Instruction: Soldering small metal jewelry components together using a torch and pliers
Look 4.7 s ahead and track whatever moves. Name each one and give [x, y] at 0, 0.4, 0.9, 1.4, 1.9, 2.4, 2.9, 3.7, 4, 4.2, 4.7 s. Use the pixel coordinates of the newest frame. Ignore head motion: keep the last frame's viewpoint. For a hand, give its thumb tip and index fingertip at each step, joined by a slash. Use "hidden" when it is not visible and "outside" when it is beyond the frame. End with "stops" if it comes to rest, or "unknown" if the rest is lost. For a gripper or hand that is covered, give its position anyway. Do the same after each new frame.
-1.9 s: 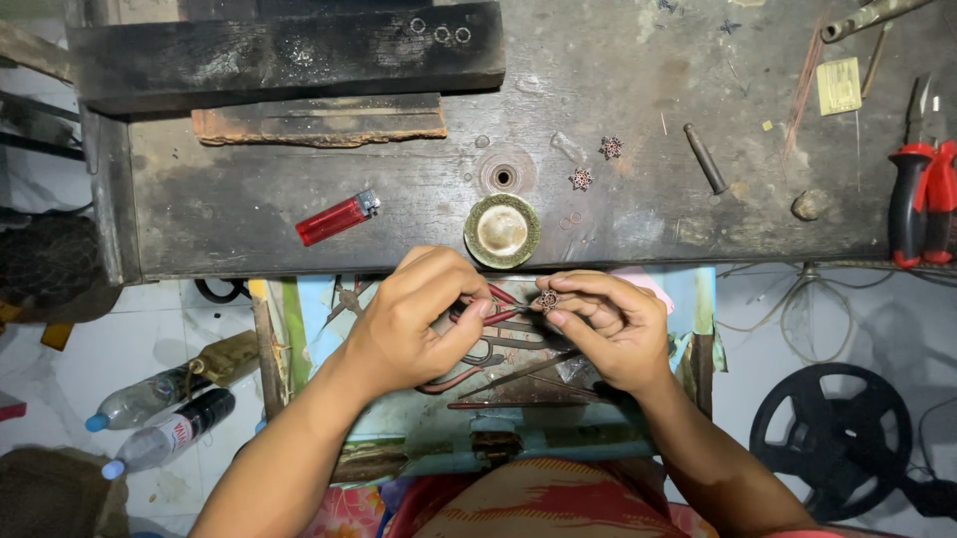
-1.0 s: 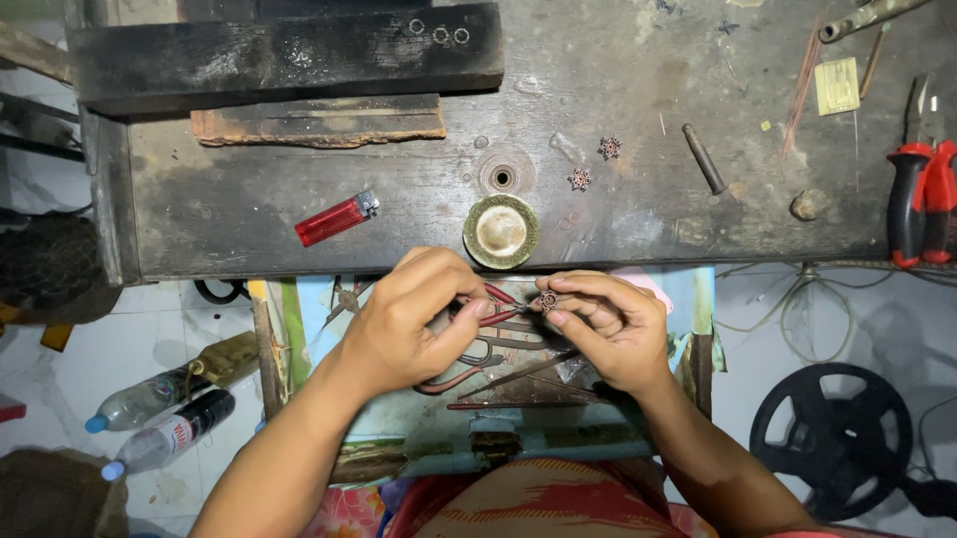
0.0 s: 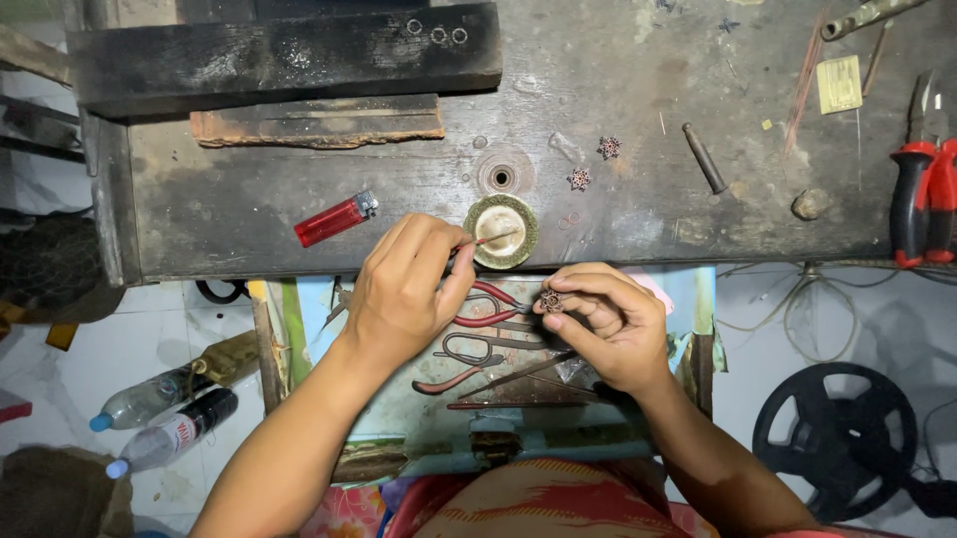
thin red-handled brush: [487, 239] [487, 251] [489, 243] [509, 304] [508, 307] [508, 307] [508, 307] [485, 247] [490, 249] [489, 295] [509, 308]
left hand: [470, 244]/[468, 244] [471, 255]/[465, 259] [470, 250]/[467, 252] [488, 299]/[484, 305] [490, 301]/[487, 305] [492, 303]/[488, 306] [491, 303]/[488, 305] [467, 254]/[464, 254] [472, 257]/[469, 257] [480, 289]/[482, 292] [493, 304]/[489, 305]

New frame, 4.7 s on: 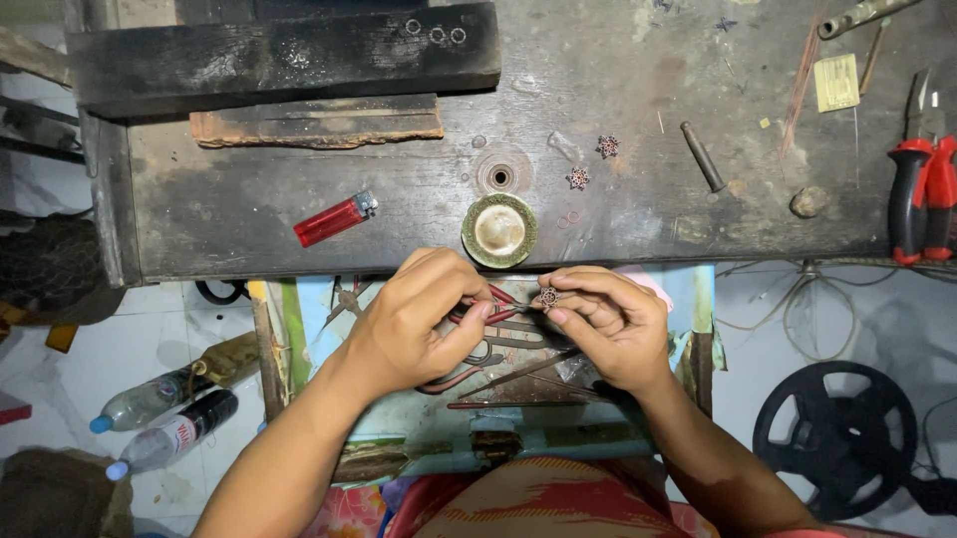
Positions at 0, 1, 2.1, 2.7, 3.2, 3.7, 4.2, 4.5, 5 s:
small flower-shaped metal jewelry piece: [547, 297] [536, 314] [521, 341] [521, 347] [522, 348] [520, 346] [523, 340] [523, 343] [520, 352]
thin red-handled brush: [508, 306] [482, 245] stops
left hand: [492, 302]/[489, 303] [481, 300]/[485, 285] [505, 352]/[512, 334] [506, 357]/[508, 349] [509, 357]/[509, 354] [510, 357]/[510, 354] [509, 346]/[516, 335] [510, 351]/[515, 334] [508, 368]/[510, 347]
right hand: [552, 313]/[557, 285] [539, 329]/[548, 304] [530, 354]/[536, 334] [528, 358]/[534, 340] [528, 359]/[534, 341] [525, 360]/[533, 342] [529, 356]/[534, 328] [527, 363]/[534, 336] [520, 371]/[533, 348]

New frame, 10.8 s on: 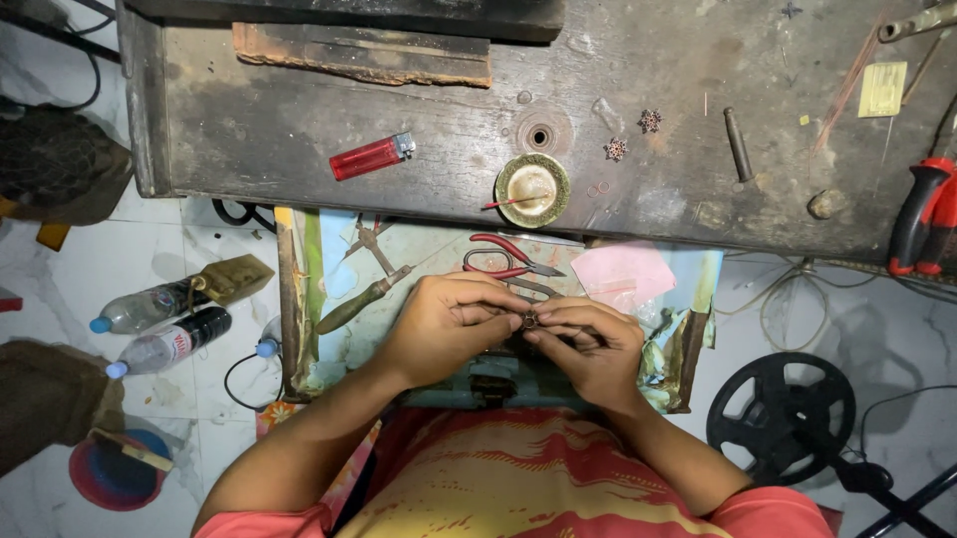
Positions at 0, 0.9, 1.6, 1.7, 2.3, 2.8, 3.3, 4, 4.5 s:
small flower-shaped metal jewelry piece: [529, 320] [529, 320] [528, 313] [528, 312] [528, 310] [519, 301] [513, 189] outside outside
left hand: [521, 328]/[528, 309] [520, 327]/[526, 306] [519, 318]/[526, 299] [519, 317]/[527, 299] [515, 312]/[522, 289] [504, 301]/[509, 274] [469, 260]/[481, 246] [480, 266]/[494, 254] [483, 269]/[497, 259]
right hand: [529, 331]/[544, 317] [530, 334]/[543, 318] [530, 328]/[540, 301] [529, 327]/[539, 303] [527, 321]/[530, 299] [512, 316]/[511, 294] [513, 201]/[510, 170] outside outside

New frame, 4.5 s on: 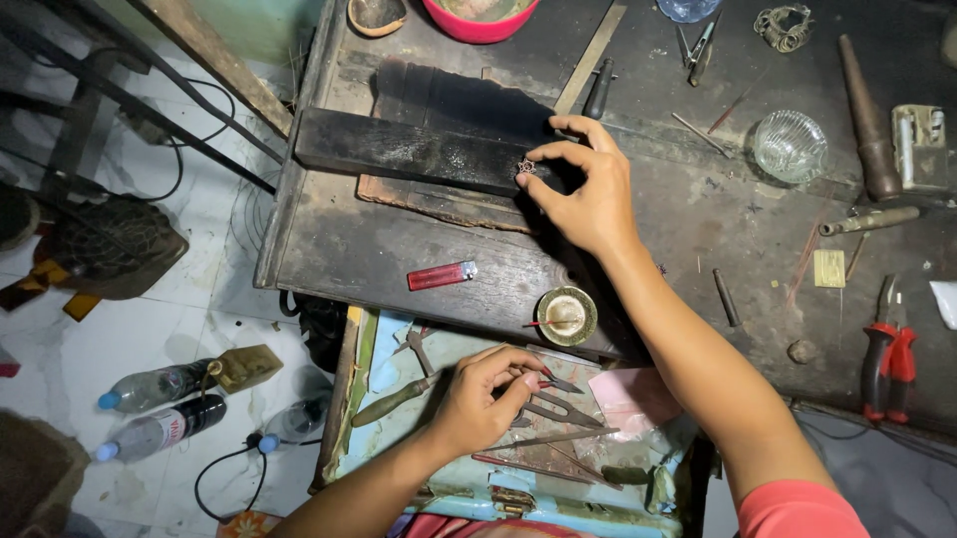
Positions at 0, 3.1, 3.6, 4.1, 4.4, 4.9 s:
light blue tool drawer: [516, 426] [516, 426] [506, 407] [497, 389] [505, 364] [535, 379]

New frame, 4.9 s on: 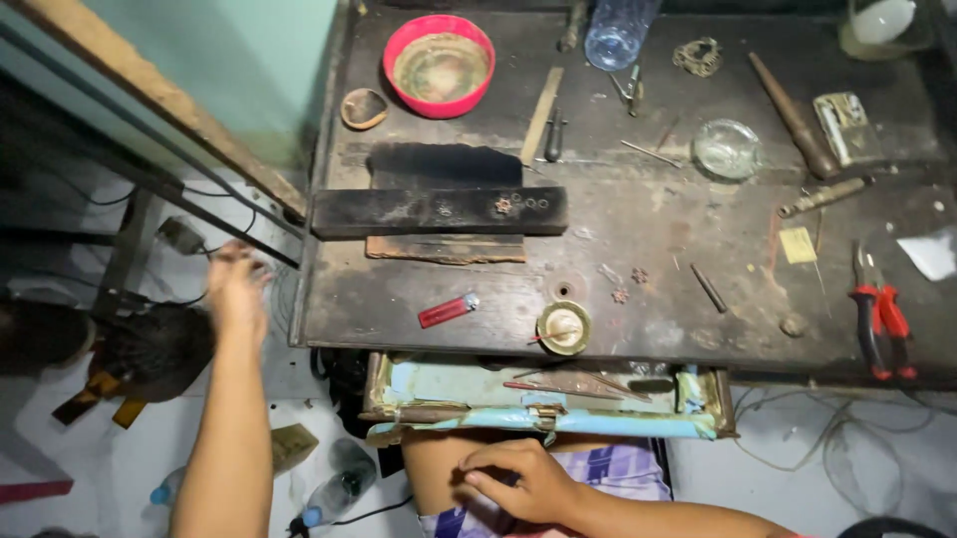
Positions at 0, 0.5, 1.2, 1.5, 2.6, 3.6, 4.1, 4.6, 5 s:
metal soldering torch: [247, 269] [267, 235] [303, 418] [349, 390] [543, 347] [495, 323] [481, 308] stops
red lighter: [447, 311] [447, 311] [447, 311] [447, 311] [528, 269] [425, 283] stops
left hand: [252, 261]/[237, 245] [258, 219]/[269, 224] [334, 440]/[338, 434] [383, 411]/[391, 404] [529, 247]/[537, 280] [491, 360]/[490, 328] [468, 343]/[470, 302] [457, 340]/[463, 302] [462, 345]/[471, 303]
right hand: [466, 476]/[462, 471] [455, 490]/[448, 480] [378, 494]/[378, 473] [412, 447]/[399, 446] [522, 424]/[558, 362] [488, 410]/[518, 333] [649, 385]/[673, 339] [686, 319]/[718, 286] [683, 318]/[709, 292]

